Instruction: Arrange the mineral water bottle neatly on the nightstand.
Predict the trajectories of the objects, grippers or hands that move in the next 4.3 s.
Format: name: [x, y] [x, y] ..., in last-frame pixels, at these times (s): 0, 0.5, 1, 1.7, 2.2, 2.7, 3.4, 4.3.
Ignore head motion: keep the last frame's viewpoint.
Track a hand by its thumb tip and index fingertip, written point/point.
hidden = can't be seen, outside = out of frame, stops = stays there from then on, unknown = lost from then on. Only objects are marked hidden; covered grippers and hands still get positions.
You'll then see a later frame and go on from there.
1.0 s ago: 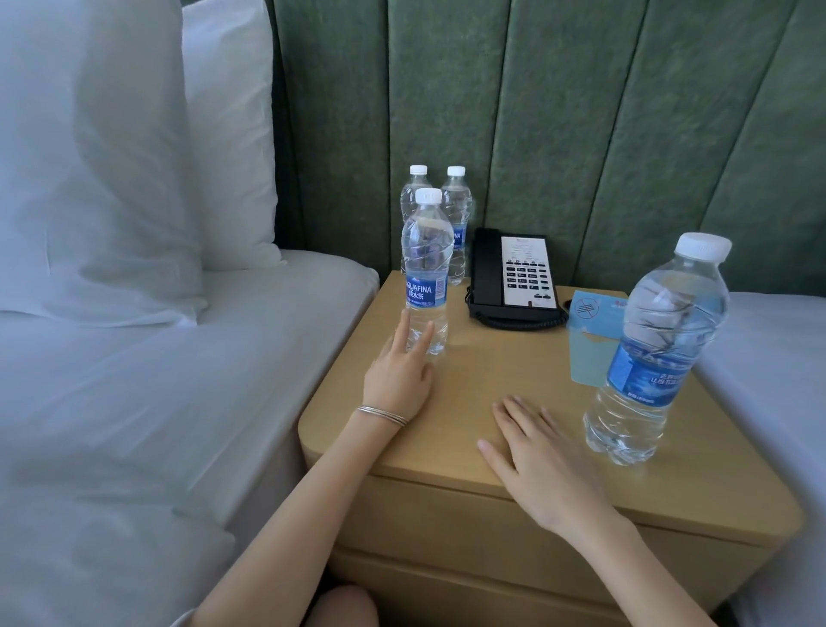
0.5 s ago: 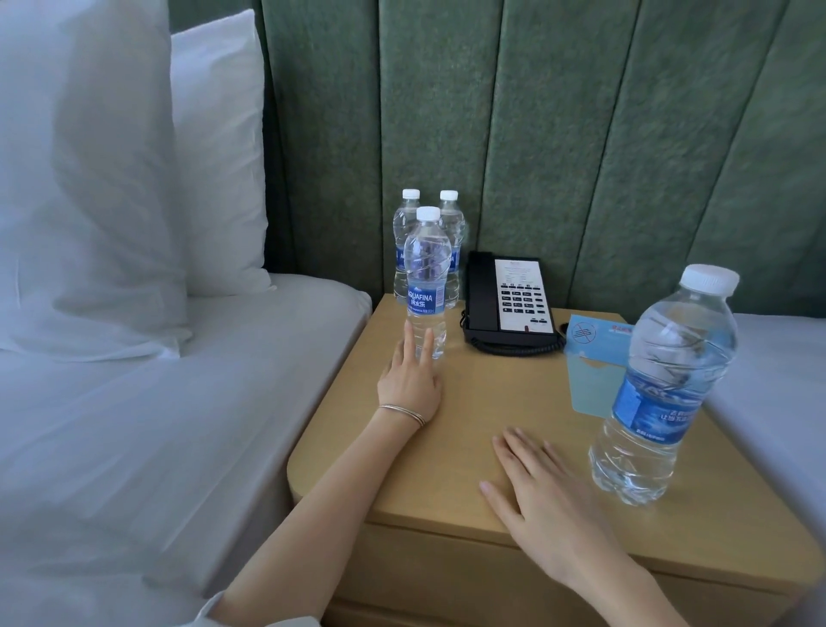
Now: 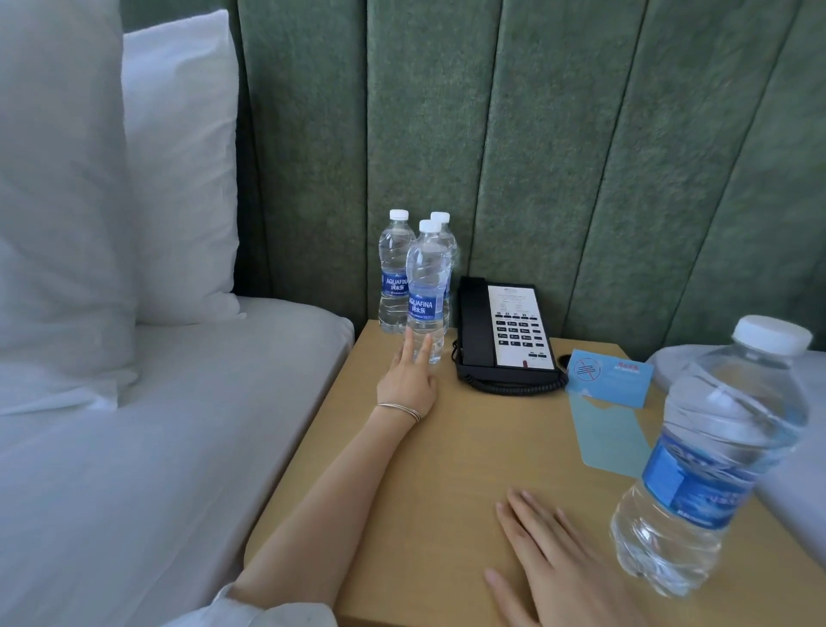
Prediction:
clear water bottle with blue label: [710, 459] [710, 459] [710, 459] [710, 459] [710, 459] [710, 459] [669, 449] [521, 406]
left hand: [427, 370]/[428, 328] [432, 348]/[409, 324] [438, 345]/[409, 324] [439, 342]/[411, 324] [436, 396]/[424, 379] [618, 580]/[549, 509] [668, 581]/[601, 492] [539, 507]/[462, 438]
right hand: [488, 541]/[496, 524] [466, 522]/[478, 479] [462, 527]/[473, 482] [465, 520]/[475, 479] [480, 553]/[474, 456] outside outside/[703, 610] [591, 585]/[563, 514]

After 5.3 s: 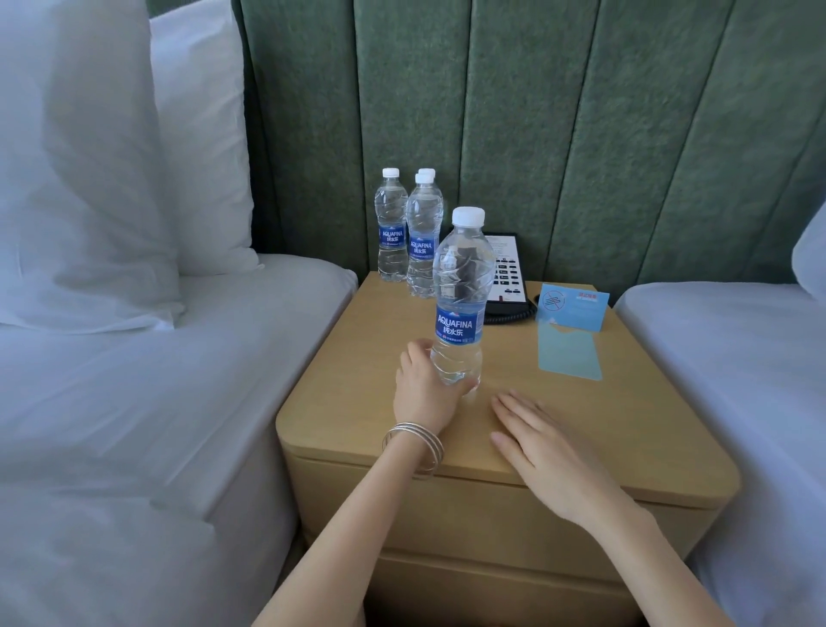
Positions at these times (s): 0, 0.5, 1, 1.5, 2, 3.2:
clear water bottle with blue label: [461, 305] [392, 270] [392, 251] [383, 238] [387, 233] [387, 233]
left hand: [472, 379]/[429, 344] [403, 332]/[373, 307] [403, 302]/[374, 285] [396, 287]/[369, 273] [398, 281]/[373, 269] [421, 294]/[436, 278]
right hand: [492, 423]/[490, 388] [447, 411]/[447, 372] [438, 398]/[435, 356] [437, 396]/[430, 358] [430, 399]/[437, 383] [429, 394]/[428, 355]

